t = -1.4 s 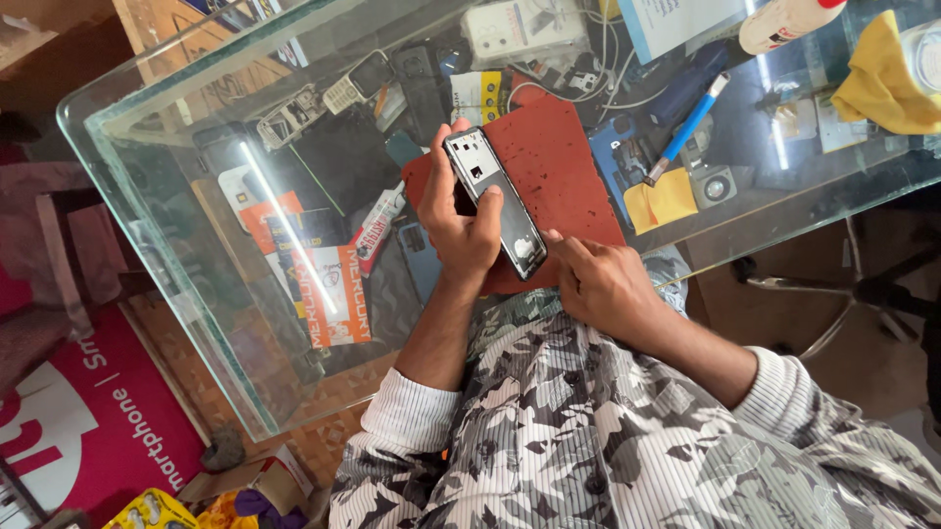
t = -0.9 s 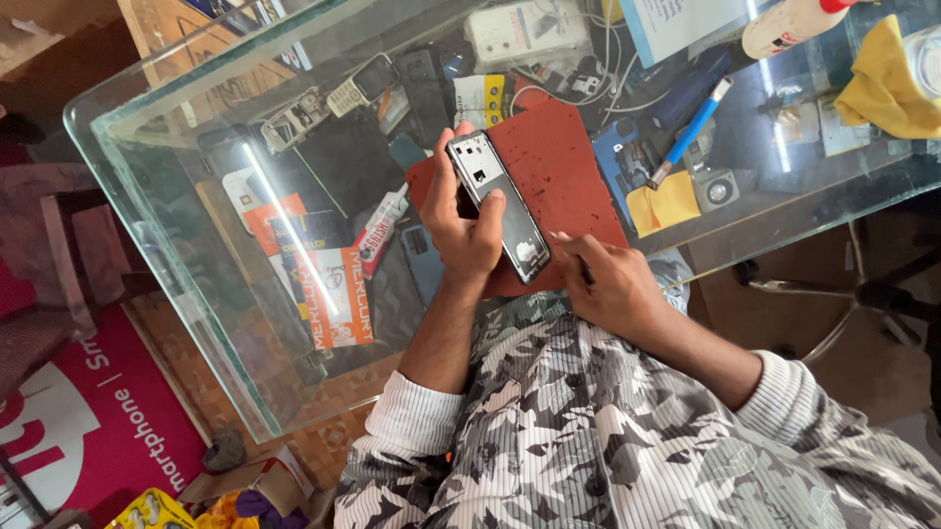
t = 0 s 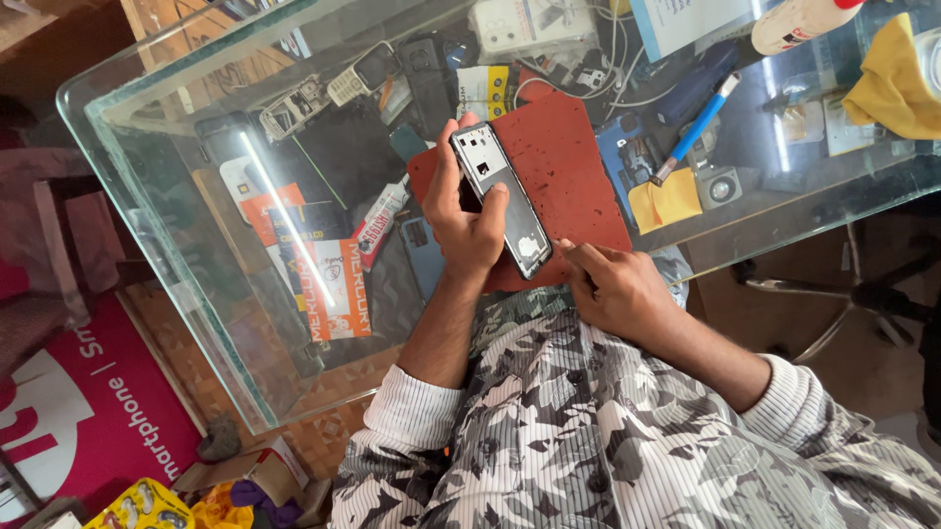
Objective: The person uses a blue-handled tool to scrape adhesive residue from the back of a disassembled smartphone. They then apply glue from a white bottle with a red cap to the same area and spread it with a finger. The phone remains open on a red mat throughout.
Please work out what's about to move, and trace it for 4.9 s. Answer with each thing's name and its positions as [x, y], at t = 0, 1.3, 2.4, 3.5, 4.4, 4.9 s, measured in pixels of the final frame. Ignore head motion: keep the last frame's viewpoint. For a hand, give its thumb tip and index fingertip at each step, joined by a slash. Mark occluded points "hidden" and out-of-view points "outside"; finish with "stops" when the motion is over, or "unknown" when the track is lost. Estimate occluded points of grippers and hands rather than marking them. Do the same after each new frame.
metal tweezers: [585, 273] [579, 276] [570, 257] [547, 210] [519, 165] [591, 269]
right hand: [575, 270]/[564, 248] [565, 264]/[555, 238] [554, 242]/[543, 224] [536, 196]/[527, 182] [509, 149]/[504, 139] [581, 260]/[573, 249]

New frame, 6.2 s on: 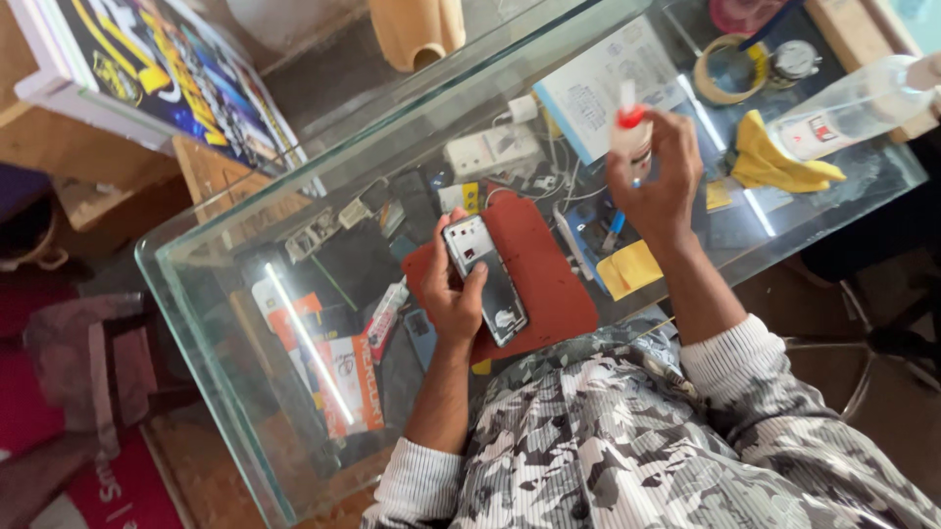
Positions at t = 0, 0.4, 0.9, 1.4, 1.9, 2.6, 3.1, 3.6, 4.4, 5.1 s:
white bottle with red nozzle cap: [631, 144] [547, 238] [548, 242] [591, 312] [596, 331] [602, 319] [601, 323] [598, 316] [590, 309] [604, 318]
right hand: [617, 152]/[643, 115] [542, 257]/[543, 214] [544, 260]/[543, 217] [588, 331]/[583, 290] [596, 352]/[585, 310] [600, 340]/[592, 299] [601, 341]/[590, 302] [598, 335]/[588, 295] [592, 328]/[582, 287] [606, 337]/[594, 298]

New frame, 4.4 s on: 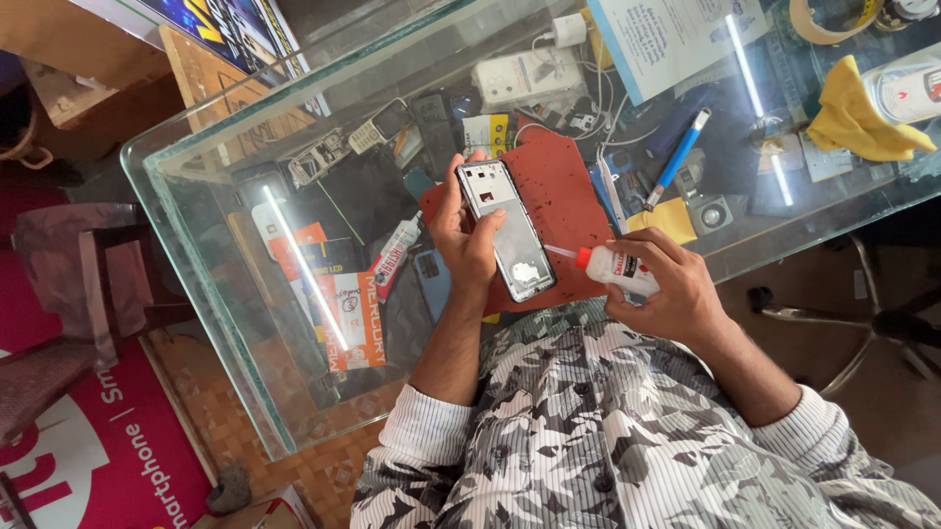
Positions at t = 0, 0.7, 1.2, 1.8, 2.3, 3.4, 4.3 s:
white bottle with red nozzle cap: [620, 269] [634, 279] [619, 266] [607, 234] [805, 82] stops
metal tweezers: [610, 195] [610, 195] [610, 195] [610, 195] [610, 195] hidden [550, 196]
left hand: [495, 211]/[457, 157] [494, 211]/[457, 156] [497, 210]/[460, 155] [502, 217]/[473, 155] [506, 210]/[475, 153] stops
right hand: [613, 288]/[610, 244] [628, 298]/[622, 256] [613, 284]/[608, 241] [604, 251]/[605, 208] [786, 101]/[842, 59] [558, 191]/[549, 148] [531, 181]/[518, 162]

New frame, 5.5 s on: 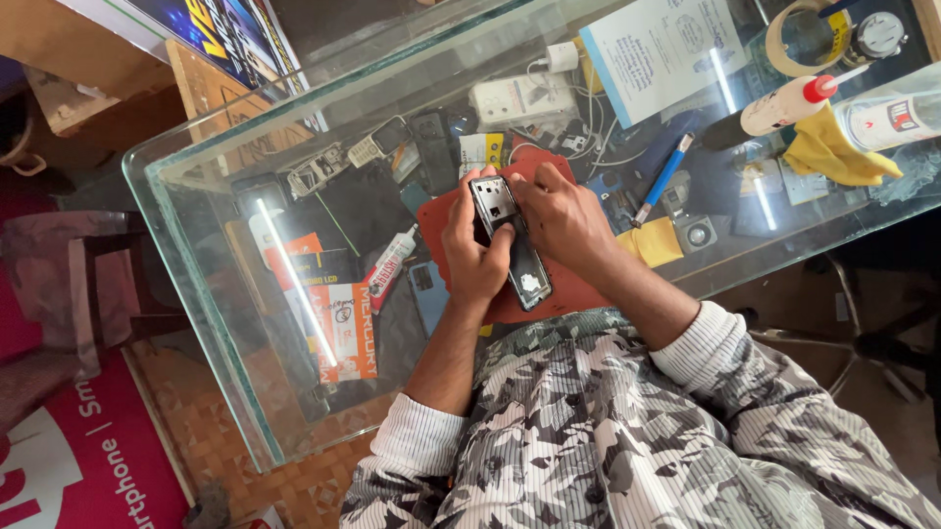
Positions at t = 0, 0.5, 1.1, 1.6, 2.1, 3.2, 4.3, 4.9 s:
right hand: [523, 202]/[510, 180] [521, 202]/[508, 174] [525, 213]/[515, 184] [521, 203]/[508, 174] [521, 204]/[510, 178] [539, 237]/[529, 214] [576, 308]/[557, 273] [579, 313]/[557, 273]

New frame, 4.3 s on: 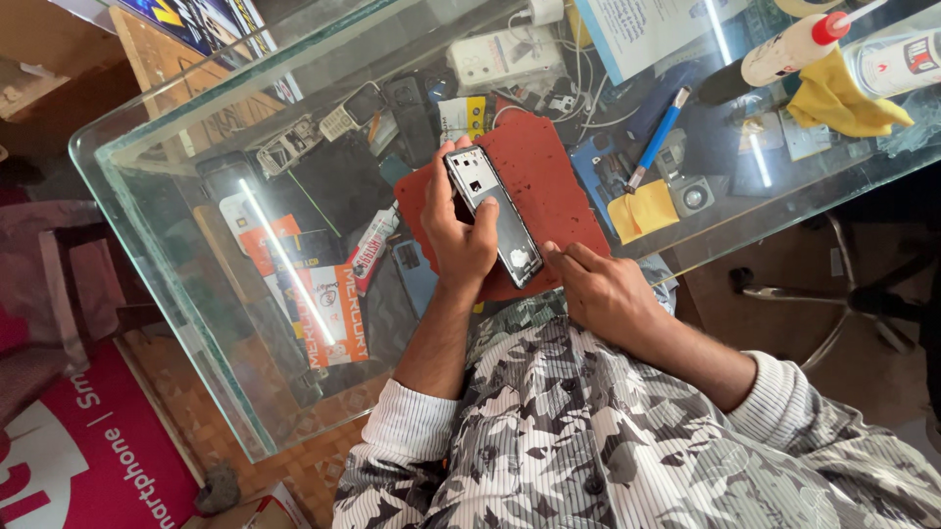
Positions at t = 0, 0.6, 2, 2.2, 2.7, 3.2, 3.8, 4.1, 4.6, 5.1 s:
metal tweezers: [562, 279] hidden hidden hidden hidden hidden hidden [574, 273] [584, 255] [591, 280]
left hand: [486, 200]/[448, 143] [484, 200]/[447, 143] [483, 199]/[448, 143] [485, 200]/[448, 144] [485, 200]/[446, 141] [486, 202]/[448, 142] [485, 203]/[447, 142] [487, 201]/[448, 145] [476, 202]/[435, 144] [476, 200]/[429, 145]
right hand: [570, 280]/[548, 244] [573, 285]/[549, 245] [570, 282]/[545, 241] [560, 270]/[540, 233] [524, 208]/[511, 181] [501, 171]/[484, 142] [521, 201]/[508, 177] [577, 276]/[551, 252] [579, 260]/[576, 243] [580, 276]/[567, 260]

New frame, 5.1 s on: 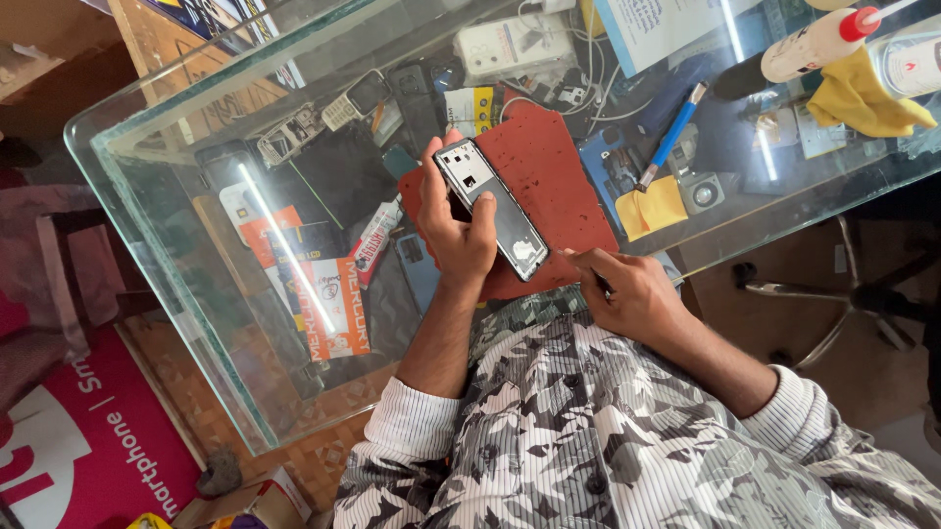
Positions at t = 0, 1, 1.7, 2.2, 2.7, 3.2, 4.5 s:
metal tweezers: [597, 278] [597, 281] [594, 283] [580, 282] [572, 270] [571, 264] [514, 176]
right hand: [586, 273]/[573, 257] [583, 270]/[584, 268] [585, 278]/[569, 259] [590, 292]/[562, 254] [570, 263]/[551, 241] [564, 256]/[546, 235] [503, 166]/[488, 144]

